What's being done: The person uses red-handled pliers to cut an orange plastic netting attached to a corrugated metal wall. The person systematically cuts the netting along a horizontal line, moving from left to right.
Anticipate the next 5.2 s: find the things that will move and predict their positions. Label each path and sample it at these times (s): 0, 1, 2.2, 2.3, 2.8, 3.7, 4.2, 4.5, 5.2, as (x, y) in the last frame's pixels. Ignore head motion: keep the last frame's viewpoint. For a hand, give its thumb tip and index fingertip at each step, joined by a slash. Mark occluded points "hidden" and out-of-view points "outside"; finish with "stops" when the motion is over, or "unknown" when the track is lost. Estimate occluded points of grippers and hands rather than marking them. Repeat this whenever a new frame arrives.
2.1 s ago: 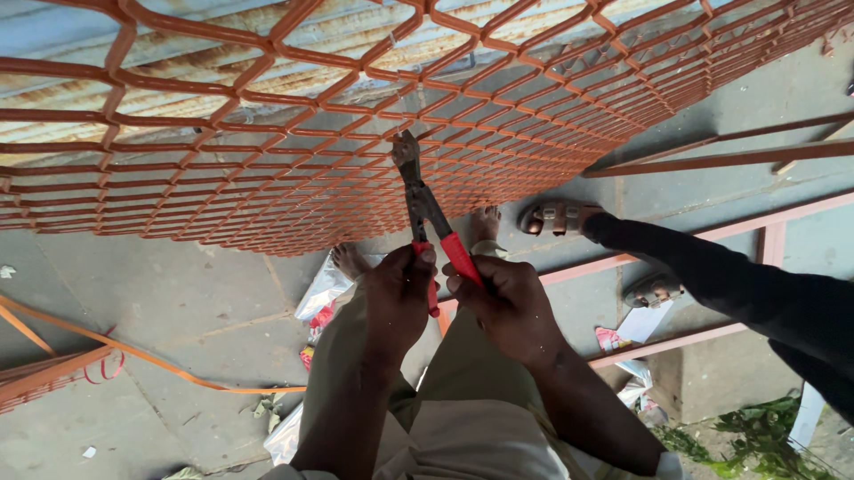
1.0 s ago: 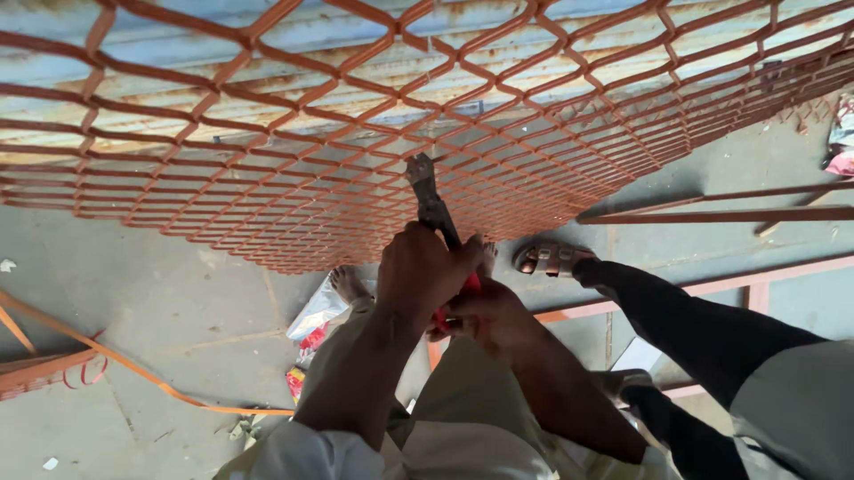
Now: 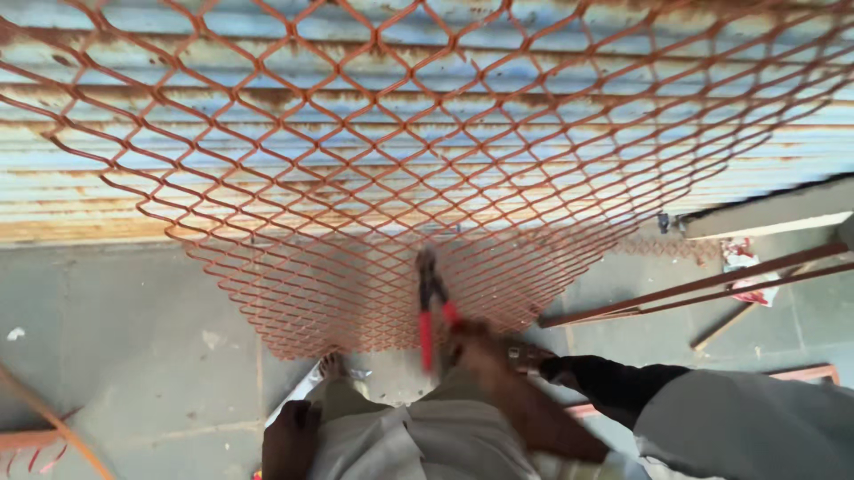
red-handled cutting pliers: (432, 299) (444, 298) (461, 280) (466, 277) (460, 273) (464, 271) (459, 273) (456, 273) (405, 283)
left hand: (321, 390)/(309, 388) (443, 354)/(429, 292) (452, 328)/(435, 274) (454, 331)/(440, 276) (453, 322)/(435, 270) (444, 319)/(436, 268) (442, 290)/(458, 291) (441, 286)/(451, 280) (407, 284)/(412, 279)
right hand: (455, 322)/(453, 326) (453, 348)/(456, 323) (496, 339)/(494, 312) (503, 336)/(501, 307) (490, 324)/(490, 298) (504, 319)/(502, 288) (510, 314)/(498, 279) (500, 323)/(493, 287) (415, 315)/(403, 304)

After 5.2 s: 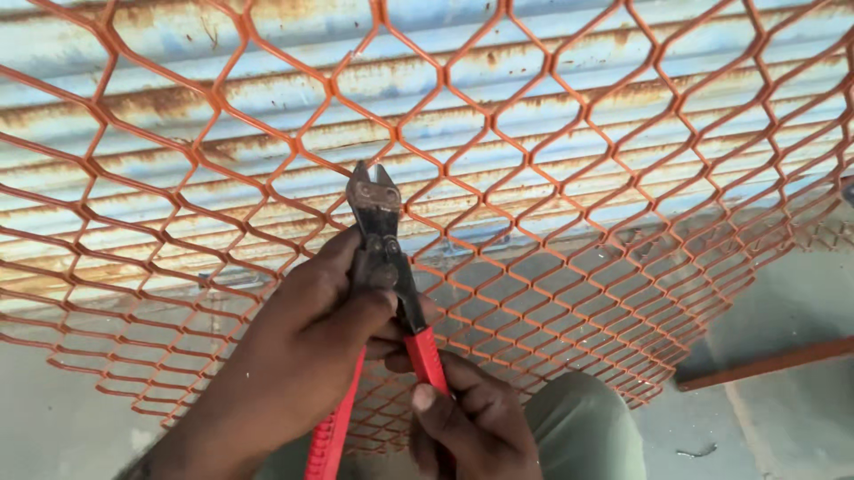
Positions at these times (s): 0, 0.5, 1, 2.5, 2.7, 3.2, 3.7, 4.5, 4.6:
red-handled cutting pliers: (384, 300) (389, 285) (388, 286) (390, 304) (395, 303) (401, 303) (442, 279) (394, 344) (392, 339)
left hand: (380, 295)/(395, 282) (393, 271)/(405, 262) (398, 270)/(408, 264) (438, 245)/(400, 285) (453, 258)/(405, 278) (446, 231)/(417, 266) (506, 297)/(460, 264) (380, 404)/(388, 309) (370, 394)/(384, 306)
right hand: (421, 387)/(395, 361) (423, 365)/(388, 351) (424, 370)/(384, 354) (454, 311)/(352, 286) (476, 323)/(319, 393) (471, 327)/(340, 367) (452, 307)/(435, 307) (421, 397)/(391, 401) (420, 394)/(391, 398)

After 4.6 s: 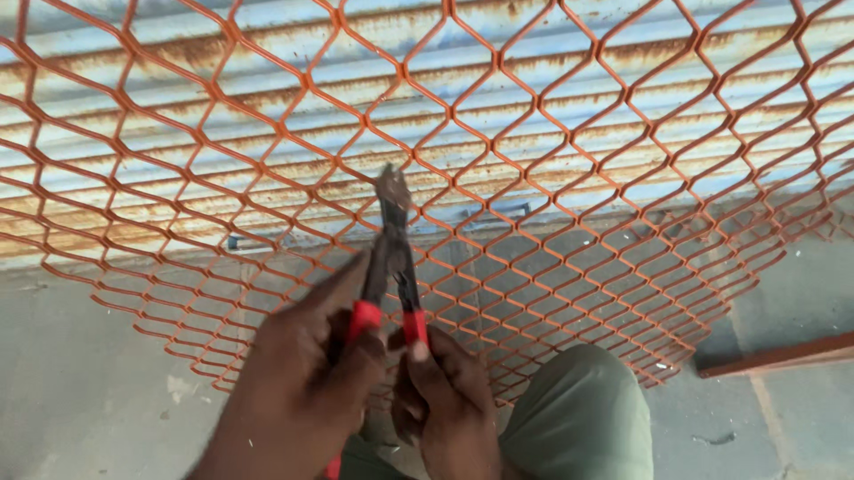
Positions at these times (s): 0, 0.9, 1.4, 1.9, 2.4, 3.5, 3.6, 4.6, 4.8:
red-handled cutting pliers: (392, 285) (363, 268) (382, 252) (488, 250) (475, 244) (486, 254) (469, 251) stops
left hand: (368, 331)/(384, 251) (358, 325)/(356, 232) (333, 242)/(362, 243) (464, 282)/(458, 223) (449, 277)/(449, 220) (451, 285)/(455, 228) (457, 274)/(455, 224) (409, 267)/(481, 217) (408, 252)/(469, 198)
right hand: (418, 340)/(391, 344) (372, 327)/(341, 319) (365, 309)/(317, 319) (548, 398)/(546, 261) (534, 390)/(551, 260) (547, 363)/(562, 275) (514, 348)/(519, 258) (484, 329)/(522, 233) (468, 331)/(513, 232)

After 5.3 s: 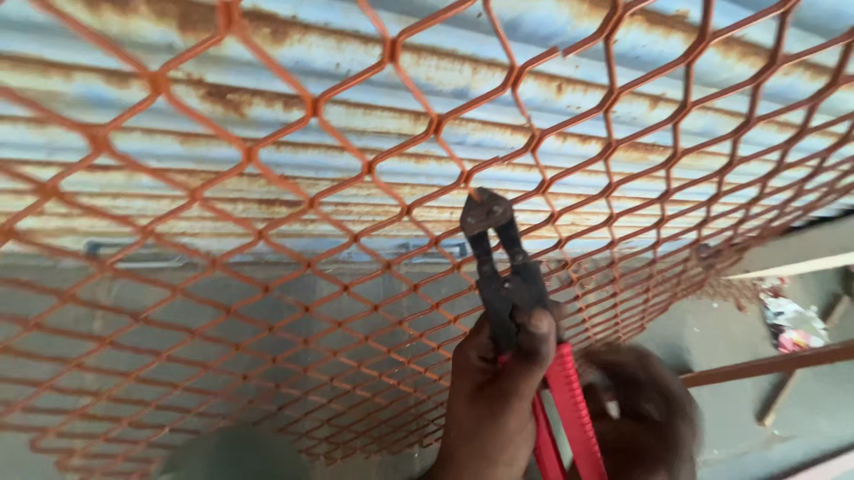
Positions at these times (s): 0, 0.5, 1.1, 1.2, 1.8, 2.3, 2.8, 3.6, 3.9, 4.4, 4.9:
red-handled cutting pliers: (526, 329) (499, 321) (492, 351) (488, 344) (511, 335) (521, 332) (443, 340) (431, 344) (439, 340) (430, 338) (403, 340)
left hand: (550, 322)/(557, 315) (533, 410)/(518, 351) (504, 379)/(476, 312) (501, 371)/(471, 305) (521, 368)/(480, 295) (506, 350)/(503, 283) (480, 345)/(473, 354) (446, 351)/(442, 307) (449, 343)/(446, 301) (429, 371)/(457, 306) (393, 400)/(414, 338)
right hand: (580, 434)/(615, 333) (614, 449)/(597, 354) outside/(539, 388) (547, 474)/(541, 380) (570, 475)/(569, 374) (590, 454)/(586, 364) (485, 425)/(446, 355) (466, 476)/(452, 374) (480, 466)/(456, 365) (463, 479)/(452, 370) (429, 468)/(435, 384)

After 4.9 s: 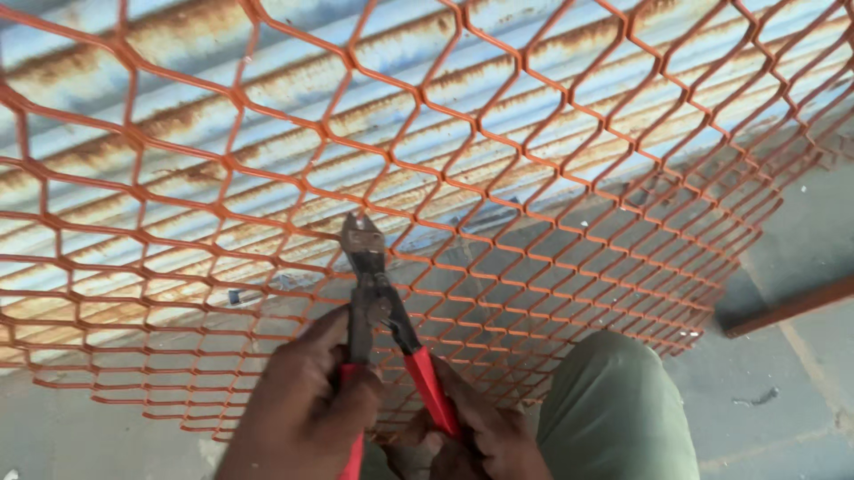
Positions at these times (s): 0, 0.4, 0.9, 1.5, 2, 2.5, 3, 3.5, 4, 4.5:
red-handled cutting pliers: (382, 327) (380, 335) (379, 318) (377, 321) (392, 322) (403, 317) (419, 347) (469, 348) (444, 328) (445, 326)
left hand: (368, 382)/(385, 323) (373, 383)/(389, 303) (371, 362)/(390, 301) (384, 327)/(390, 292) (425, 316)/(409, 292) (441, 308)/(407, 268) (438, 388)/(446, 353) (456, 403)/(449, 360) (440, 384)/(425, 337) (443, 380)/(432, 338)
right hand: (437, 434)/(436, 357) (438, 434)/(437, 362) (432, 426)/(428, 353) (425, 422)/(417, 343) (415, 460)/(426, 356) (442, 434)/(441, 356) (495, 460)/(503, 423) (508, 425)/(501, 350) (484, 379)/(476, 319) (482, 372)/(472, 314)

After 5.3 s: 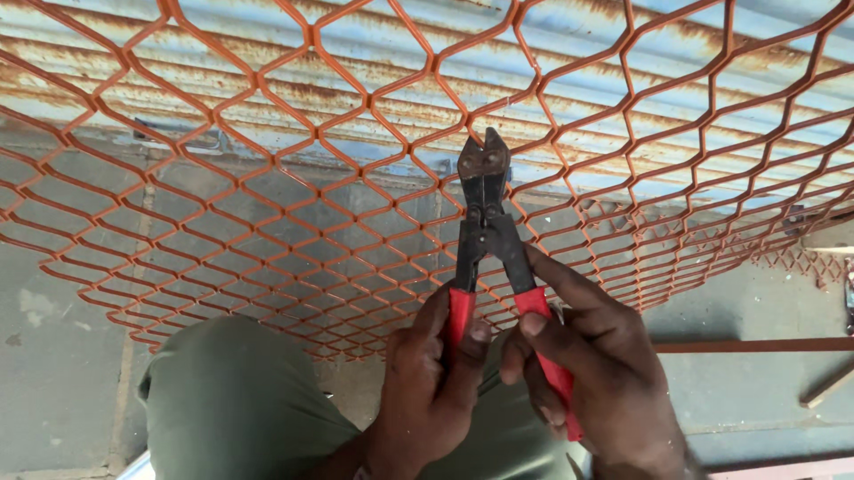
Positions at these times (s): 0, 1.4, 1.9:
red-handled cutting pliers: (492, 264) (494, 270) (465, 328)
left hand: (480, 321)/(479, 301) (482, 315)/(492, 305) (460, 344)/(455, 321)
right hand: (539, 317)/(519, 257) (468, 337)/(470, 285) (475, 394)/(465, 362)

